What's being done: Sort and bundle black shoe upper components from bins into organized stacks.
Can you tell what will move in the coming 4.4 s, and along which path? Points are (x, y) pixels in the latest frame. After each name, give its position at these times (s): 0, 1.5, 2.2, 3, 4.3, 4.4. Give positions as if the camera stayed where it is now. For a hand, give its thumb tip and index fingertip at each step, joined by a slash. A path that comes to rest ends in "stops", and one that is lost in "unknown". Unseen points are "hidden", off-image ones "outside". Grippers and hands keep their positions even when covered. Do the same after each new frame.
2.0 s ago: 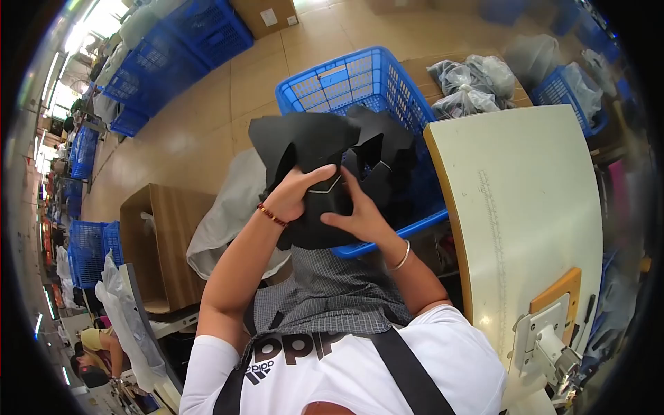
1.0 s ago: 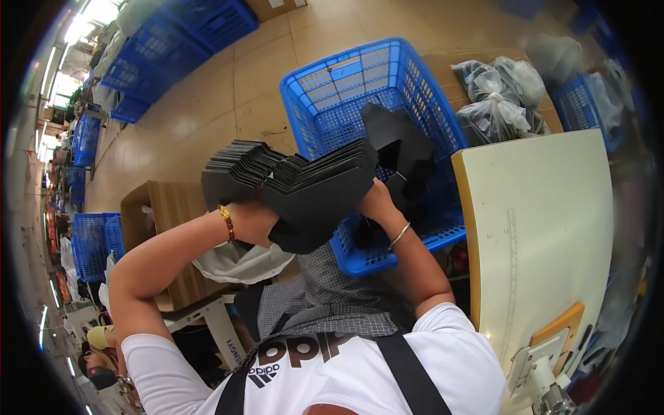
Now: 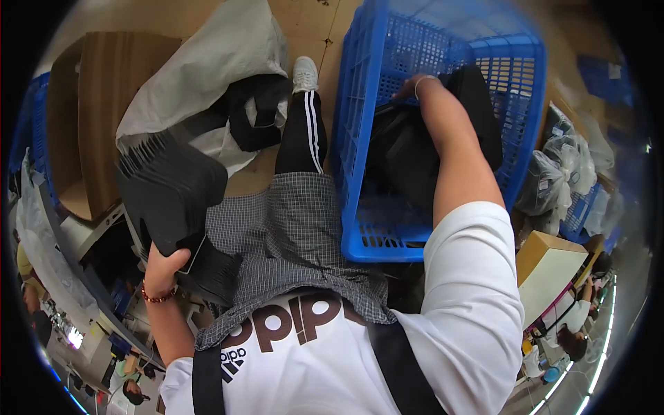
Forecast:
banded stack of black shoe uppers: (182, 213) (475, 55) (406, 63) (429, 77) stops
banded stack of black shoe uppers: (425, 140) (461, 188) (464, 177) (449, 179) hidden hidden
white woven sack: (207, 88) (207, 88) (207, 88) (207, 88) (186, 92) (192, 95)
left hand: (189, 254)/(185, 221) (508, 123)/(487, 76) (443, 91)/(415, 74) (443, 88)/(438, 66) (154, 59)/(164, 46) (174, 82)/(184, 78)
right hand: (392, 99)/(408, 89) (424, 149)/(440, 141) (429, 153)/(448, 146) (431, 152)/(449, 149) (204, 147)/(205, 131) (205, 134)/(208, 118)

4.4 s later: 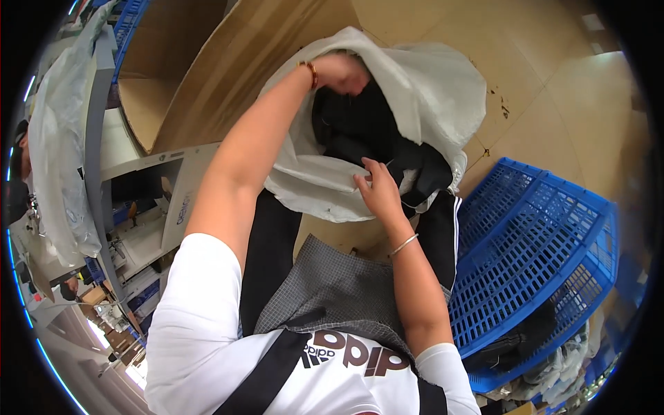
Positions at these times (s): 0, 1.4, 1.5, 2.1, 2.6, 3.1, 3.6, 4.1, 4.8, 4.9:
banded stack of black shoe uppers: hidden (330, 116) (334, 116) (330, 95) (323, 99) (317, 133) (318, 314) (295, 386) (276, 387) (275, 384)
white woven sack: (371, 124) (355, 133) stops
left hand: (351, 84)/(363, 89) (321, 85)/(326, 93) (331, 83)/(338, 91) (315, 52)/(344, 63) (315, 52)/(328, 66) (323, 73)/(336, 86) (283, 311)/(332, 274) (244, 385)/(321, 374) (228, 389)/(292, 369) (227, 385)/(293, 367)
right hand: (357, 177)/(366, 160) (344, 136)/(345, 137) (348, 130)/(347, 130) (359, 87)/(358, 91) (325, 123)/(333, 116) (294, 149)/(318, 124) (314, 341)/(378, 272) outside/(346, 384) outside/(314, 401) outside/(313, 406)

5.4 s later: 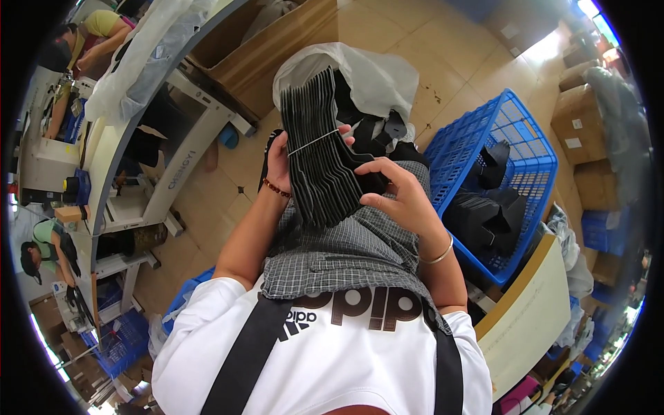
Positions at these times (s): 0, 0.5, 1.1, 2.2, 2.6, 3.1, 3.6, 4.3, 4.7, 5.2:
banded stack of black shoe uppers: (322, 148) (319, 151) (316, 152) (317, 150) (317, 151) (315, 149) (317, 149) (322, 149) (330, 148) (363, 126)
left hand: (285, 128)/(337, 119) (283, 127)/(336, 120) (281, 126)/(332, 118) (282, 124)/(331, 117) (281, 124)/(331, 118) (281, 125)/(331, 118) (283, 123)/(333, 116) (290, 126)/(340, 117) (296, 127)/(345, 121) (350, 150)/(355, 127)
right hand: (363, 197)/(362, 172) (363, 198)/(358, 172) (354, 203)/(357, 179) (349, 197)/(352, 184) (342, 201)/(346, 187) (335, 200)/(340, 192) (338, 194)/(340, 188) (331, 199)/(334, 196) (328, 204)/(340, 195) (355, 185)/(392, 132)

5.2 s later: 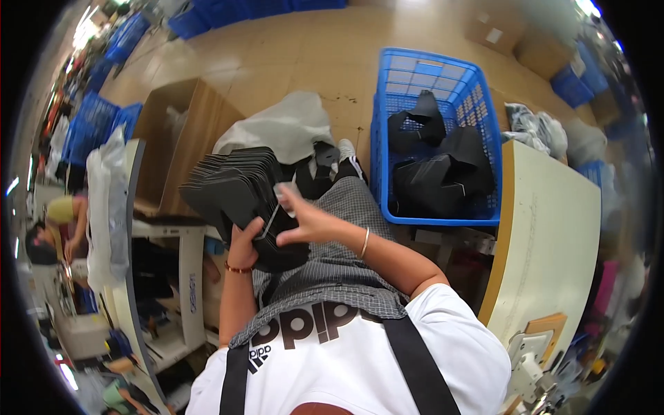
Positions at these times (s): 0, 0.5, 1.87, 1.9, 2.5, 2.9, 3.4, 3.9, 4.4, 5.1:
banded stack of black shoe uppers: (247, 202) (377, 111) (428, 121) (427, 118) (422, 121) stops
left hand: (260, 220)/(257, 199) (405, 223)/(414, 140) (250, 264)/(243, 262) (253, 261)/(246, 260) (272, 253)/(266, 254) (208, 271)/(205, 273) (251, 299)/(247, 299) (274, 328)/(277, 326) (247, 265)/(245, 251) (256, 261)/(255, 252)
right hand: (278, 244)/(285, 181) (382, 137)/(390, 124) (429, 113)/(428, 117) (431, 112)/(430, 112) (343, 233)/(339, 212) (362, 218)/(364, 199) (379, 216)/(385, 201) (299, 195)/(297, 176) (361, 246)/(354, 235) (476, 178)/(468, 180)

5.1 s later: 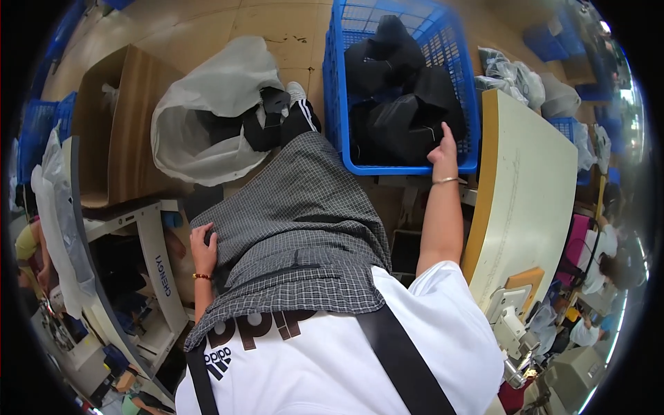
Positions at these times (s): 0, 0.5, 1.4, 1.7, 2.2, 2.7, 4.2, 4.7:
white woven sack: (218, 114) (218, 114) (218, 114) (218, 114) (218, 114) (182, 108) (219, 127) (199, 106)
left hand: (214, 235)/(211, 225) (205, 216)/(205, 209) (204, 228)/(202, 219) (206, 205)/(203, 196) (224, 148)/(217, 142) (211, 126)/(207, 118) (211, 128)/(211, 119) (200, 115)/(206, 109)
right hand: (443, 120)/(433, 122) (405, 106)/(397, 113) (356, 109)/(393, 100) (260, 163)/(258, 149) (213, 141)/(213, 129) (196, 78)/(197, 77) (230, 114)/(234, 102) (200, 82)/(202, 84)

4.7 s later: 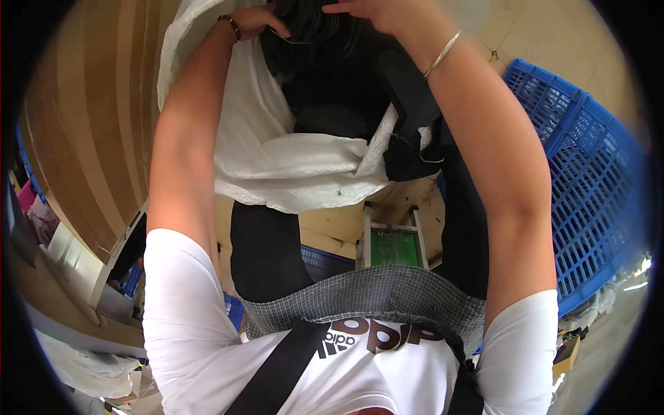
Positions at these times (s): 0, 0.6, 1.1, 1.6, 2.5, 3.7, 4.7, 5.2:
banded stack of black shoe uppers: (309, 33) (315, 140) (340, 399) (352, 405) outside outside outside outside
left hand: (284, 34)/(297, 16) (266, 124)/(325, 102) (292, 389)/(343, 375) (320, 410)/(344, 383) outside outside outside (308, 413)/(318, 405)
right hand: outside (371, 115)/(381, 68) outside/(375, 412) outside/(349, 413) outside outside outside outside

